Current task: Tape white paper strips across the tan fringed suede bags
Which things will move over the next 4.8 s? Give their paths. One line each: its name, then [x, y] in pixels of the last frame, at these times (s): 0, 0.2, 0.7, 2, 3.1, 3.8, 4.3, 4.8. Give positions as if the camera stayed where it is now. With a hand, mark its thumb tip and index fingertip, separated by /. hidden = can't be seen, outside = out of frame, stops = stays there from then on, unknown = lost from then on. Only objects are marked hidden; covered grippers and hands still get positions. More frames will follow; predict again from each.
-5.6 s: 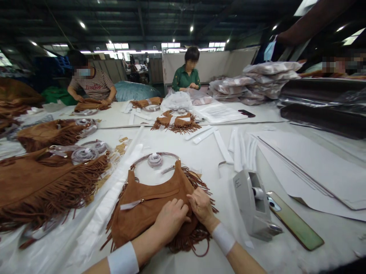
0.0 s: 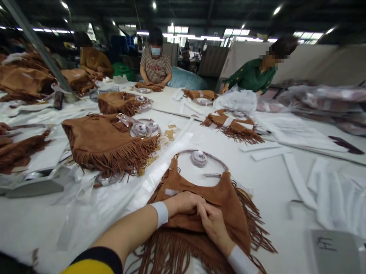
right hand: [198, 208]/[199, 222] [208, 232]/[204, 229] [200, 224]/[200, 216] [193, 216]/[192, 218] [208, 199]/[203, 197] [202, 199]/[204, 188] [201, 201]/[204, 188] [202, 203]/[203, 188]

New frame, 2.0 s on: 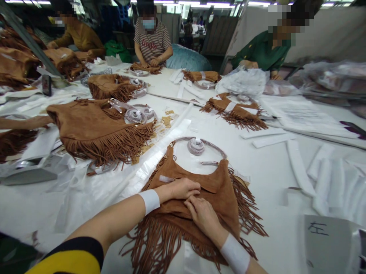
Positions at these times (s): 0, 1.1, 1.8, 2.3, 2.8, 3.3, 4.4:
tan fringed suede bag: [192, 204] [189, 203] [190, 203] [189, 204] [192, 202] [194, 204] [200, 207]
left hand: [198, 191]/[195, 193] [196, 215]/[194, 215] [191, 236]/[190, 238] [227, 259]/[217, 229] [219, 235]/[222, 236] [195, 227]/[197, 224] [211, 238]/[205, 228]
right hand: [188, 202]/[186, 204] [203, 186]/[198, 184] [197, 186]/[200, 175] [196, 188]/[200, 175] [197, 189]/[200, 175] [197, 189]/[199, 175] [210, 263]/[208, 266]

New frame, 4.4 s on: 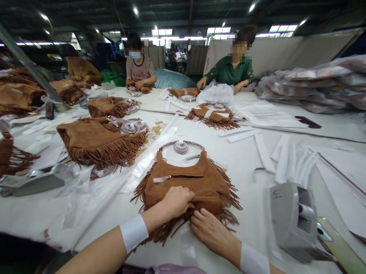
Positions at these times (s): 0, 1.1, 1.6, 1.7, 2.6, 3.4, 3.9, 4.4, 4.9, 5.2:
tan fringed suede bag: [184, 186] [184, 189] [184, 189] [185, 189] [185, 192] [185, 192] [185, 193] stops
thin translucent paper strip: [186, 245] [185, 242] [181, 235] [181, 244] [177, 240] stops
left hand: [193, 205]/[188, 200] [186, 207]/[183, 206] [185, 207]/[184, 206] [185, 208]/[184, 208] [165, 215]/[164, 209] [163, 206]/[161, 203] [164, 222]/[173, 210] [172, 217]/[177, 209] [176, 227]/[179, 213] [179, 228]/[182, 215]
right hand: [194, 226]/[193, 228] [200, 238]/[188, 231] [180, 249]/[176, 251] [190, 245]/[183, 246] [204, 215]/[202, 209] [205, 210]/[204, 207] [208, 220]/[192, 211] [200, 216]/[185, 211] [199, 221]/[183, 211] [197, 220]/[182, 211]

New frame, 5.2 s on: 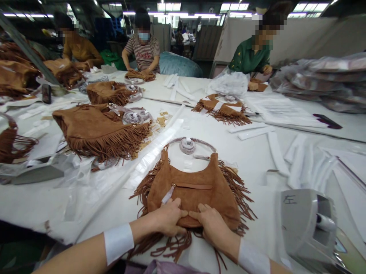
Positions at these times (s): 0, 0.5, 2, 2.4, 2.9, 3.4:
tan fringed suede bag: [193, 196] [191, 198] [189, 199] [188, 200] [187, 202] [190, 199]
left hand: [185, 232]/[187, 216] [188, 231]/[187, 219] [172, 210]/[166, 210] [172, 200]/[164, 205] [172, 200]/[166, 197] [176, 210]/[189, 204]
right hand: [204, 223]/[187, 211] [214, 231]/[203, 223] [208, 216]/[211, 220] [205, 206]/[209, 211] [203, 202]/[209, 205] [203, 203]/[203, 206]

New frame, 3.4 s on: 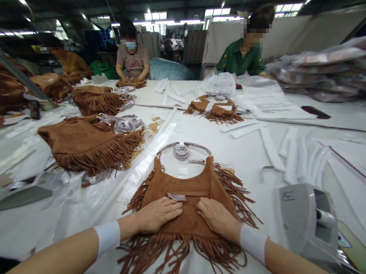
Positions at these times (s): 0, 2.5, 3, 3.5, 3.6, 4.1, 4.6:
folded white paper strip: [272, 149] [256, 147] [197, 200] [191, 209] [187, 212] [191, 213] [193, 213]
left hand: [172, 220]/[185, 213] [189, 228]/[200, 212] [189, 232]/[197, 215] [191, 225]/[188, 227] [191, 227]/[188, 228] [190, 219]/[187, 215] [188, 215]/[187, 213]
right hand: [200, 210]/[200, 213] [267, 157]/[264, 154] [200, 201]/[200, 199] [205, 210]/[203, 212] [203, 213]/[203, 217] [203, 209]/[203, 214] [204, 217]/[204, 213]

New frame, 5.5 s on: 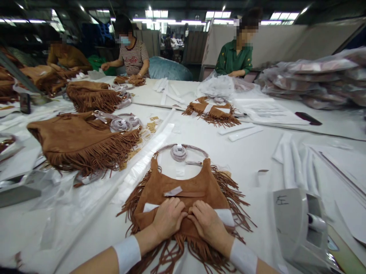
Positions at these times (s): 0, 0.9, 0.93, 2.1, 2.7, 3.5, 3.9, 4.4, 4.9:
left hand: [183, 211]/[182, 211] [186, 232]/[190, 213] [187, 237]/[190, 214] [186, 241]/[186, 217] [180, 233]/[187, 213] [167, 230]/[182, 222] [167, 232]/[181, 222] [182, 215]/[184, 203] [174, 209]/[169, 209]
right hand: [191, 213]/[191, 217] [190, 222]/[190, 218] [191, 226]/[189, 218] [206, 238]/[193, 225] [207, 235]/[193, 223] [215, 242]/[196, 232] [182, 235]/[177, 216] [185, 229]/[176, 214] [191, 209]/[192, 210]

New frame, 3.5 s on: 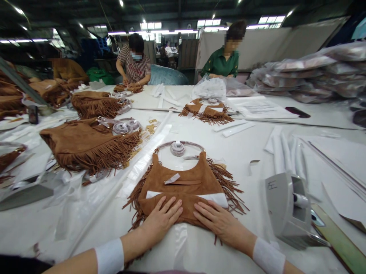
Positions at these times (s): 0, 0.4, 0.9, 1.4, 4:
thin translucent paper strip: [180, 244] [180, 244] [180, 244] [180, 244] [182, 159]
left hand: [168, 217]/[182, 210] [169, 219]/[181, 209] [181, 202]/[183, 192] [174, 198]/[170, 199] [178, 198]/[178, 187]
right hand: [211, 224]/[194, 215] [181, 218]/[177, 202] [184, 214]/[176, 201] [190, 197]/[190, 198] [183, 157]/[182, 160]

